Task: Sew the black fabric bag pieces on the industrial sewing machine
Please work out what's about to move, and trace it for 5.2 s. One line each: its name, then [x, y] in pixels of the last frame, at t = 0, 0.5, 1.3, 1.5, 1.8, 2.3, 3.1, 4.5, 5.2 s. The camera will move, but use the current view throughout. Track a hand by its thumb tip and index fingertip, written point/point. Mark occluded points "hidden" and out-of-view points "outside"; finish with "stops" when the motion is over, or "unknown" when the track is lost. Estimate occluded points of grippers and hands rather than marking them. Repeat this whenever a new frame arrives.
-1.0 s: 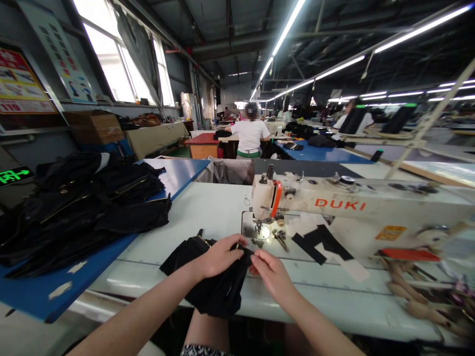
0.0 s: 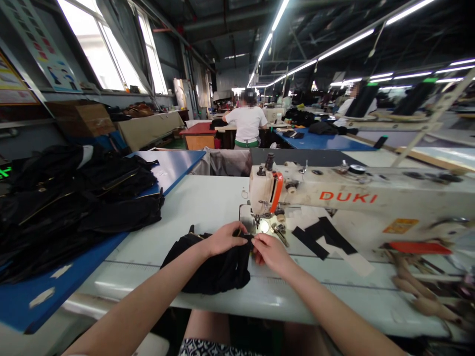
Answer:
black fabric bag piece: [210, 266] [223, 255] [227, 253] [230, 250] [229, 249] [230, 249] [225, 249] stops
left hand: [244, 241]/[247, 234] [249, 233]/[252, 223] [251, 229]/[253, 222] [252, 226]/[254, 219] [253, 225]/[257, 215] [253, 224]/[258, 214] [250, 225]/[253, 218] [250, 230]/[256, 229] [250, 229]/[255, 227]
right hand: [253, 240]/[254, 249] [263, 232]/[261, 238] [266, 238]/[260, 236] [268, 235]/[260, 232] [268, 235]/[262, 233] [270, 233]/[262, 233] [269, 236]/[263, 234] stops

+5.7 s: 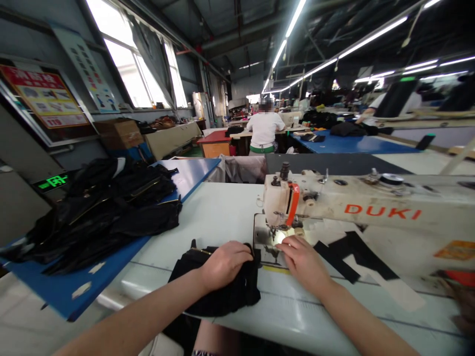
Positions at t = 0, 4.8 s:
black fabric bag piece: [217, 285] outside
left hand: [246, 259]/[256, 263] outside

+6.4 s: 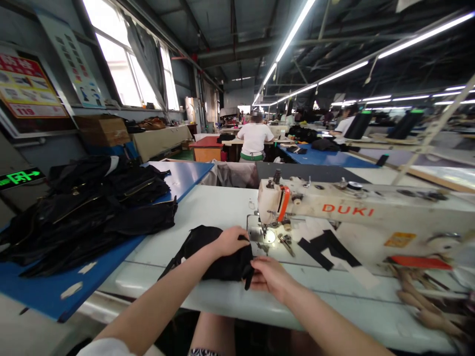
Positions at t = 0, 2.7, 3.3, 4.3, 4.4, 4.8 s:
black fabric bag piece: [214, 256] [238, 235] [237, 232] [242, 233] [236, 231] [239, 230]
left hand: [247, 242]/[248, 242] [258, 227]/[260, 224] [248, 248]/[252, 235] [249, 226]/[248, 222] [258, 228]/[256, 222] [270, 254]/[275, 246]
right hand: [246, 260]/[250, 263] [274, 249]/[267, 250] [276, 252]/[267, 251] [279, 253]/[270, 254] [279, 254]/[270, 254] [281, 257]/[266, 249]

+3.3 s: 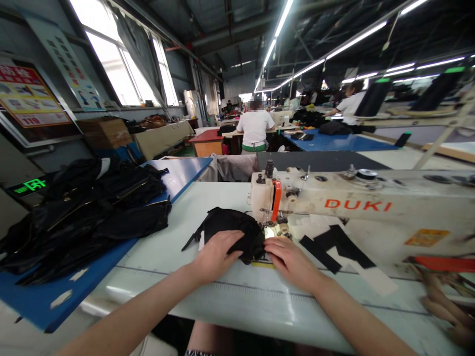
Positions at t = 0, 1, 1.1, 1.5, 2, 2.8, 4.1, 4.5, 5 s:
left hand: [240, 251]/[245, 236] [241, 226]/[241, 221] [251, 228]/[250, 222] [265, 257]/[270, 248] [259, 262]/[266, 257] [264, 252]/[269, 243] [262, 247]/[265, 246] stops

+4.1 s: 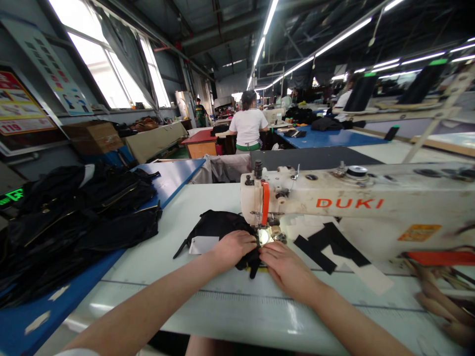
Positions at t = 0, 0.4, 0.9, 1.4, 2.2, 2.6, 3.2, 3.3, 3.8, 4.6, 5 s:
black fabric bag piece: [222, 235] [222, 235] [222, 235] [221, 235] [221, 233] [221, 231] [221, 229] [220, 230] [221, 228] [216, 232] [198, 278]
left hand: [255, 251]/[258, 250] [256, 249]/[260, 247] [254, 251]/[260, 248] [252, 251]/[260, 248] [247, 246]/[258, 245] [247, 245]/[258, 244] [250, 247]/[258, 246] [250, 248]/[259, 246] [253, 241]/[258, 241] [246, 245]/[254, 247] [177, 270]/[189, 258]
right hand: [267, 264]/[260, 265] [267, 264]/[260, 265] [269, 264]/[259, 264] [269, 254]/[259, 253] [265, 251]/[258, 249] [265, 250]/[258, 248] [267, 252]/[258, 250] [268, 252]/[259, 251] [268, 249]/[262, 250] [271, 249]/[261, 248] [250, 292]/[235, 288]

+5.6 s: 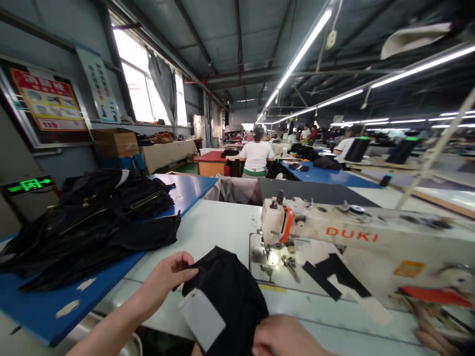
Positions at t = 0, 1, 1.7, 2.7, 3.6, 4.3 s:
black fabric bag piece: [225, 300] [267, 355] [264, 349] outside outside outside
left hand: [197, 271]/[191, 270] outside [262, 335]/[265, 332] [254, 342]/[246, 332] [255, 353]/[247, 355] [249, 342]/[250, 346]

